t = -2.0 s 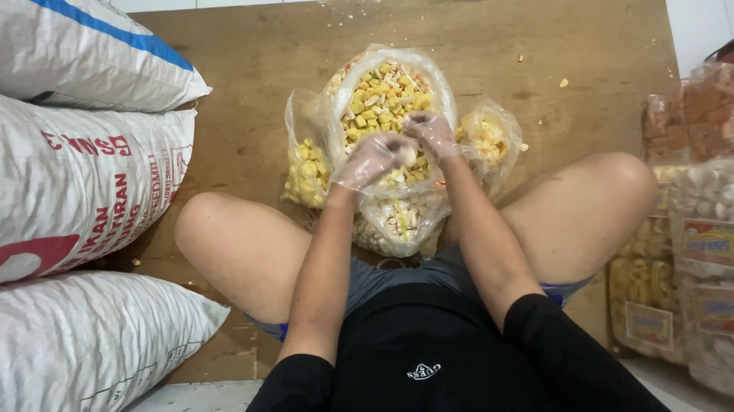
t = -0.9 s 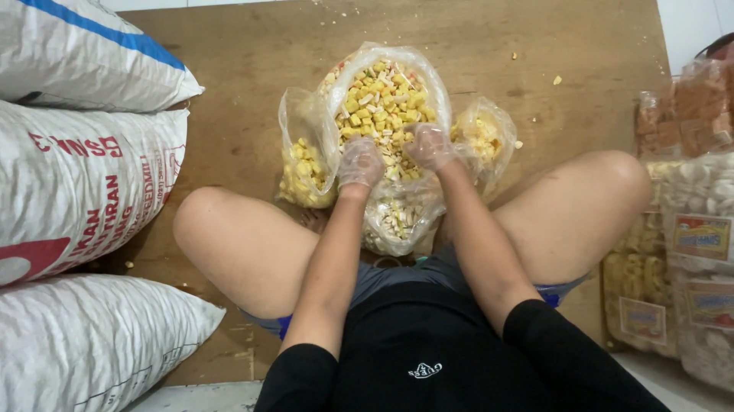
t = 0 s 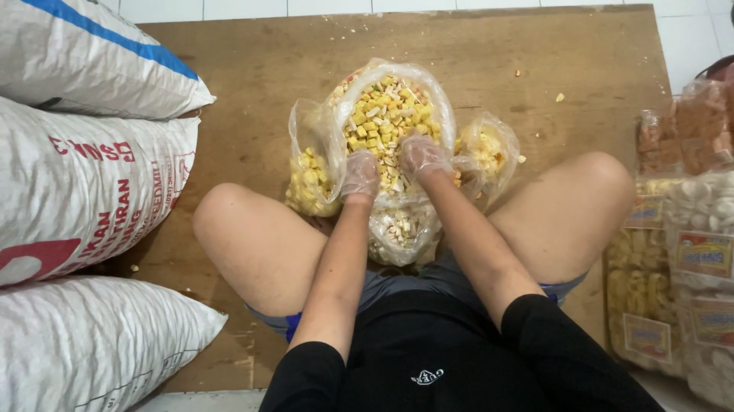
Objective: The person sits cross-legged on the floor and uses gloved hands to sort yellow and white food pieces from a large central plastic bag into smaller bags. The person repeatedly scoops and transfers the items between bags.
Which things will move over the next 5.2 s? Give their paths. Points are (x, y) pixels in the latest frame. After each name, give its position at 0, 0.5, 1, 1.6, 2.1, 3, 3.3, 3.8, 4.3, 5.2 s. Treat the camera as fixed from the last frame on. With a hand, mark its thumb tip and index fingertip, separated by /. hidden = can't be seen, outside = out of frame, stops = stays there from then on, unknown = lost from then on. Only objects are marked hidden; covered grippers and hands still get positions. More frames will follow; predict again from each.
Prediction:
left hand: (370, 167)/(363, 166) (400, 135)/(393, 124) (336, 134)/(333, 143) (401, 148)/(403, 149) (388, 178)/(385, 179) (386, 175)/(383, 176) (409, 147)/(404, 145) (373, 120)/(374, 111) (353, 117)/(351, 112) (414, 203)/(401, 202)
right hand: (404, 160)/(408, 158) (405, 155)/(406, 152) (376, 133)/(381, 123) (417, 147)/(417, 151) (419, 165)/(420, 156) (414, 170)/(415, 166) (402, 150)/(409, 141) (433, 111)/(416, 112) (404, 127)/(401, 120) (401, 113)/(404, 107)

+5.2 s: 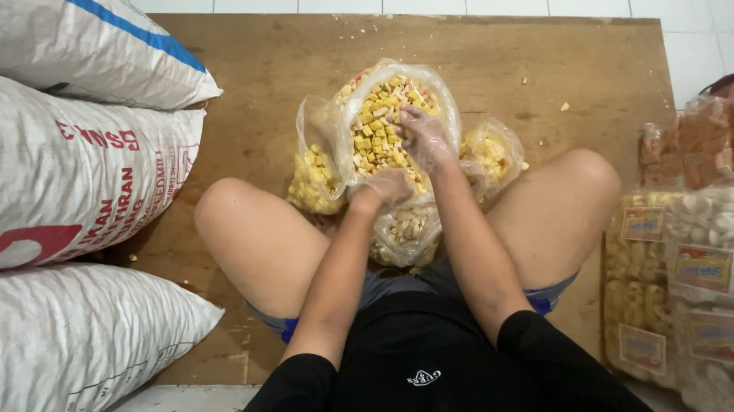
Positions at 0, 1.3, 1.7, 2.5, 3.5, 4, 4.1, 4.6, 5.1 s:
left hand: (410, 203)/(398, 202) (388, 162)/(383, 146) (372, 159)/(369, 157) (385, 140)/(386, 125) (313, 112)/(314, 116) (371, 119)/(374, 135) (383, 139)/(379, 141) (380, 175)/(375, 176) (405, 159)/(402, 154)
right hand: (401, 113)/(404, 107) (410, 175)/(413, 164) (415, 176)/(422, 167) (406, 148)/(407, 149) (368, 145)/(355, 124) (394, 132)/(397, 121) (393, 162)/(396, 152) (397, 173)/(394, 169) (411, 147)/(404, 143)

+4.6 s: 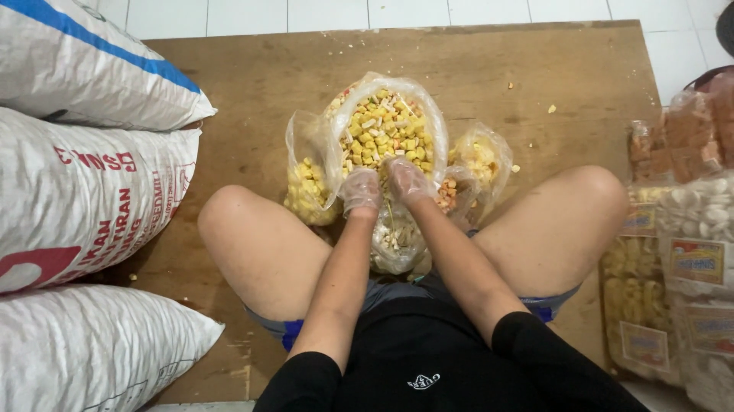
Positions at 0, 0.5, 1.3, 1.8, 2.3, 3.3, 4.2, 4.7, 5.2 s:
left hand: (373, 183)/(368, 184) (396, 166)/(392, 161) (406, 237)/(397, 228) (401, 180)/(391, 173) (377, 187)/(372, 189) (373, 187)/(372, 191) (375, 139)/(374, 136) (384, 146)/(380, 140) (329, 143)/(324, 144)
right hand: (390, 180)/(387, 177) (402, 154)/(395, 150) (401, 132)/(405, 121) (355, 152)/(352, 131) (404, 186)/(407, 173) (397, 195)/(400, 193) (405, 202)/(408, 204) (392, 162)/(396, 153) (396, 191)/(405, 198)

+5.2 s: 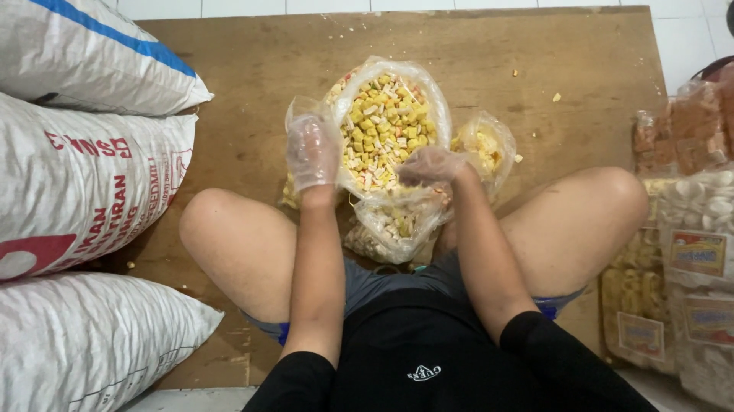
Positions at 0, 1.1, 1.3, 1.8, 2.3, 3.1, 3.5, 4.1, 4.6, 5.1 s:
left hand: (329, 130)/(324, 131) (374, 178)/(373, 183) (373, 177)/(371, 182) (388, 158)/(391, 157) (384, 133)/(378, 123) (382, 160)/(384, 162) (406, 225)/(410, 217) (410, 226)/(405, 217) (391, 169)/(390, 175) (379, 177)/(379, 180)
right hand: (397, 180)/(407, 187) (403, 181)/(408, 175) (404, 181)/(409, 177) (399, 161)/(397, 155) (410, 126)/(412, 116) (402, 127)/(405, 122) (397, 102)/(401, 92) (388, 155)/(389, 134) (401, 180)/(405, 179) (402, 181)/(403, 184)

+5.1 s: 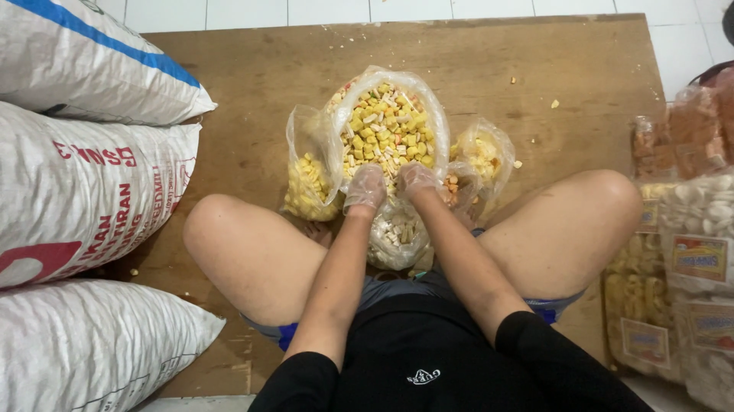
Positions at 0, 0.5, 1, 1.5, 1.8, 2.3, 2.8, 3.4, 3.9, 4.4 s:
left hand: (379, 183)/(379, 187) (392, 216)/(403, 198) (396, 210)/(390, 200) (401, 186)/(400, 184) (385, 184)/(387, 183) (389, 184)/(390, 186) (396, 183)/(396, 188) (388, 147)/(388, 141) (379, 137)/(376, 132) (378, 137)/(374, 135)
right hand: (403, 187)/(403, 190) (401, 188)/(405, 186) (404, 188)/(405, 183) (390, 135)/(396, 127) (381, 130)/(382, 121) (364, 143)/(364, 125) (406, 191)/(407, 183) (409, 163)/(414, 162) (410, 132)/(411, 130) (402, 191)/(402, 188)

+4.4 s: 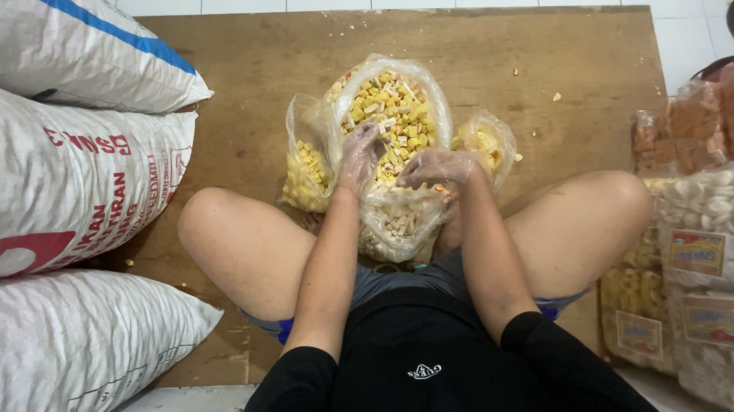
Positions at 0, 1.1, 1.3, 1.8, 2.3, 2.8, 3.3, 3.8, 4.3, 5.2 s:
left hand: (378, 128)/(373, 126) (392, 136)/(386, 132) (393, 138)/(387, 134) (381, 132)/(375, 128) (401, 144)/(403, 138) (402, 144)/(402, 133) (398, 166)/(392, 161) (391, 176)/(385, 180) (386, 183)/(382, 186) (385, 181)/(382, 184)
right hand: (401, 183)/(400, 181) (395, 141)/(398, 126) (389, 143)/(397, 130) (402, 205)/(394, 196) (404, 127)/(395, 132) (437, 137)/(443, 126) (490, 144)/(500, 135) (409, 142)/(413, 131) (393, 154)/(388, 135) (398, 160)/(404, 157)

